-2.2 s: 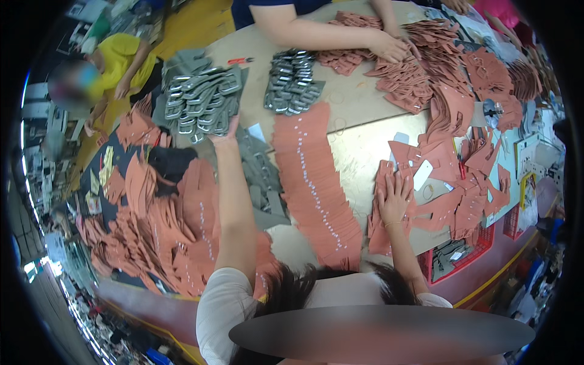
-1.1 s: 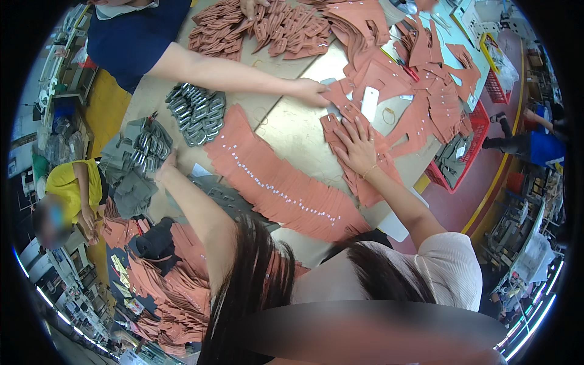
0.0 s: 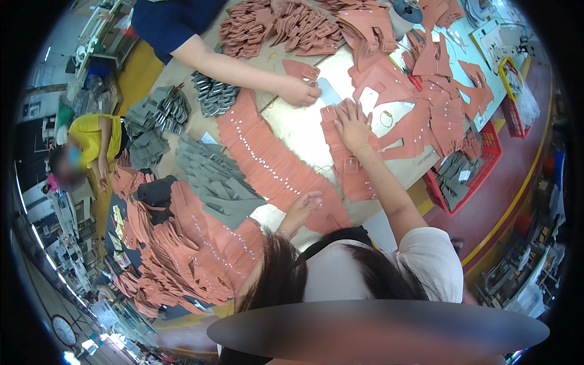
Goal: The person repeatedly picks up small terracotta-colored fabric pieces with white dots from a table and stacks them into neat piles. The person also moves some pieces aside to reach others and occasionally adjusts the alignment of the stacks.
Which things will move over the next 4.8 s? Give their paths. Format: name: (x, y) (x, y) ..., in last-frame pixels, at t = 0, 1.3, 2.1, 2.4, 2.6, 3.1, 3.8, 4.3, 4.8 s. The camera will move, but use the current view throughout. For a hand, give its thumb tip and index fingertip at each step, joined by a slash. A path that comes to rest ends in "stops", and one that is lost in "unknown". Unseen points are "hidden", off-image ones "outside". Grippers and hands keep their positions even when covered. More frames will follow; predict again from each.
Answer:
small pale blue card: (328, 91) (310, 91) (384, 85) (399, 87) stops
pile of terracotta buckle pieces: (308, 29) (308, 29) (308, 29) (308, 29) (308, 29) (302, 85) (304, 76) (302, 88) (298, 86)
left hand: (318, 200)/(320, 194) (303, 180)/(303, 174) (305, 175)/(305, 170) (273, 142)/(271, 136) (283, 119)/(278, 115) (293, 98)/(293, 103) (271, 89)/(304, 105) (275, 118)/(298, 118) (262, 114)/(294, 103)
right hand: (338, 122)/(339, 107) (315, 94)/(318, 87) (378, 88)/(391, 79) (395, 71)/(405, 63) (344, 63)/(348, 55) (304, 51)/(308, 47) (295, 107)/(280, 88) (302, 95)/(287, 77) (302, 86)/(289, 71)

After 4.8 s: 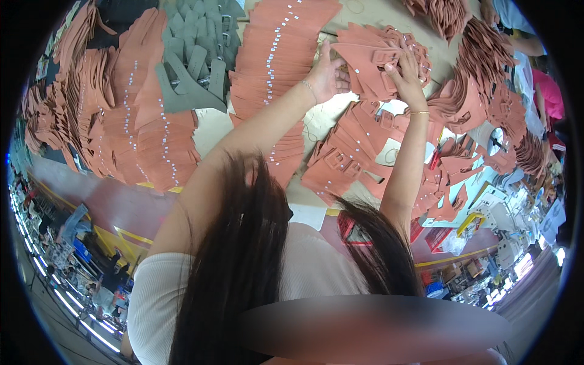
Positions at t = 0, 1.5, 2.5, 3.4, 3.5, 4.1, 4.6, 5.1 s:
pile of terracotta buckle pieces: (380, 60) (377, 56) (373, 73) stops
pair of terracotta buckle straps: (339, 164) (339, 164) (339, 164) (342, 172) (344, 174) (378, 116) stops
left hand: (325, 38)/(352, 61) (389, 93)/(370, 65) (314, 158)/(304, 143) (327, 182)/(318, 181) (334, 187)/(323, 183) (359, 115)/(346, 108) (356, 107)/(337, 100) (354, 117)/(338, 102)
right hand: (384, 66)/(390, 44) (403, 66)/(403, 62) (379, 134)/(391, 135) (381, 151)/(385, 147) (379, 160)/(383, 157) (365, 171)/(366, 168) (334, 181)/(343, 184) (330, 180)/(340, 184)

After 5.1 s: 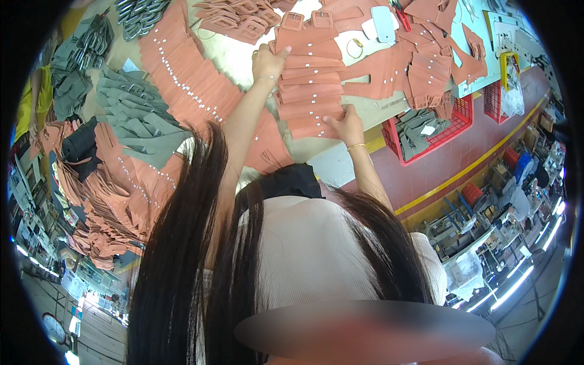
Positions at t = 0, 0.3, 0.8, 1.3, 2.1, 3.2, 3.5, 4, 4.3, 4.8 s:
fanned stack of white-dotted terracotta pieces: (310, 86) (310, 85) (310, 90) (310, 86) (307, 82) (171, 218) (183, 224) (164, 209) (175, 192) (177, 192)
pair of terracotta buckle straps: (306, 29) (306, 29) (306, 29) (306, 29) hidden (142, 196) (152, 210) (131, 190) (147, 167) (147, 171)
left hand: (290, 50)/(270, 51) (281, 104)/(280, 102) (289, 112)/(301, 109) (296, 96)/(303, 96) (301, 93)/(313, 92) (173, 236)/(172, 216) (187, 239)/(188, 218) (165, 225)/(167, 205) (171, 209)/(177, 195) (172, 208)/(175, 195)
right hand: (325, 116)/(341, 112) (324, 119)/(341, 111) (333, 116)/(341, 111) (313, 32)/(334, 38) (322, 40)/(334, 30) (158, 193)/(154, 179) (171, 210)/(171, 194) (144, 190)/(146, 177) (153, 168)/(165, 157) (154, 169)/(166, 156)

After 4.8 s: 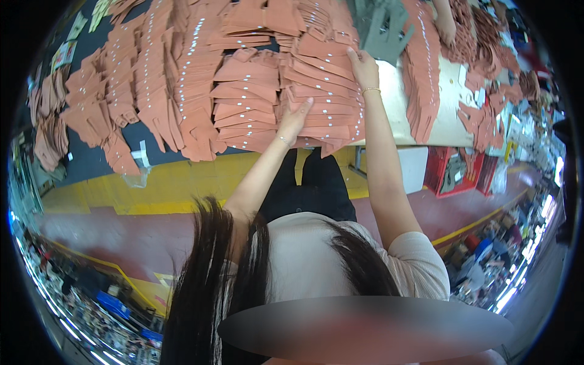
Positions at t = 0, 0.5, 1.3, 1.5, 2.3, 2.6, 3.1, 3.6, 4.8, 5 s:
banded bundle of terracotta pieces: (262, 16) (262, 16) (262, 16) (262, 16) (262, 16) (262, 16) (262, 16) (263, 11) (318, 10) outside
left hand: (311, 101)/(304, 96) (307, 100)/(301, 95) (306, 97)/(300, 94) (306, 97)/(301, 95) (305, 100)/(300, 97) (310, 111)/(292, 101) (301, 133)/(285, 118) (252, 21)/(260, 30) (290, 5)/(301, 7) outside
right hand: (348, 49)/(355, 54) (357, 115)/(352, 121) (342, 126)/(344, 124) (341, 128)/(341, 126) (341, 131)/(341, 129) (346, 129)/(347, 130) (354, 128)/(354, 127) (358, 138)/(358, 136) (357, 139)/(357, 138) (367, 144)/(366, 142)

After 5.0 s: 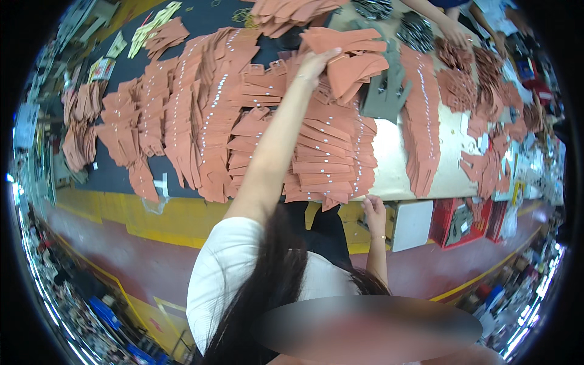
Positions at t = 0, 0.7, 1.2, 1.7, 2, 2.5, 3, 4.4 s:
banded bundle of terracotta pieces: (347, 60) (326, 60) stops
left hand: (338, 51)/(335, 48) (314, 106)/(311, 105) (270, 164)/(270, 161) (282, 178)/(284, 176) (291, 186)/(293, 183) (303, 186)/(306, 186) (298, 176)/(296, 164) (256, 88)/(258, 91)
right hand: (366, 199)/(366, 197) (404, 176)/(403, 173) (451, 137)/(448, 135) (444, 134)/(440, 131) (443, 135)/(440, 132) (442, 134)/(439, 130) (439, 142)/(436, 140) (346, 107)/(348, 117)

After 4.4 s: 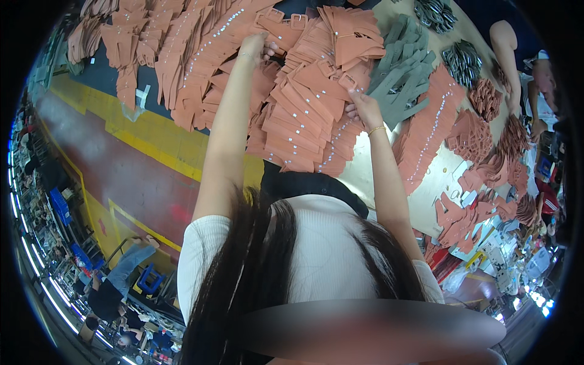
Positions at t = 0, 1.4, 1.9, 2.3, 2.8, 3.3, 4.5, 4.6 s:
pair of terracotta buckle straps: (334, 80) (328, 99) (363, 144) (371, 158) (364, 170) stops
left hand: (268, 33)/(270, 36) (314, 108)/(308, 92) (356, 151)/(353, 131) (346, 147)/(338, 128) (309, 148)/(309, 142) (304, 141)/(307, 137) (287, 161)/(286, 155) (288, 161)/(288, 154)
right hand: (350, 90)/(348, 100) (349, 121)/(351, 125) (369, 158)/(360, 151) (374, 170)/(371, 164) (365, 175)/(367, 180) (375, 189)/(373, 188) (455, 181)/(459, 182) (454, 181)/(458, 182)

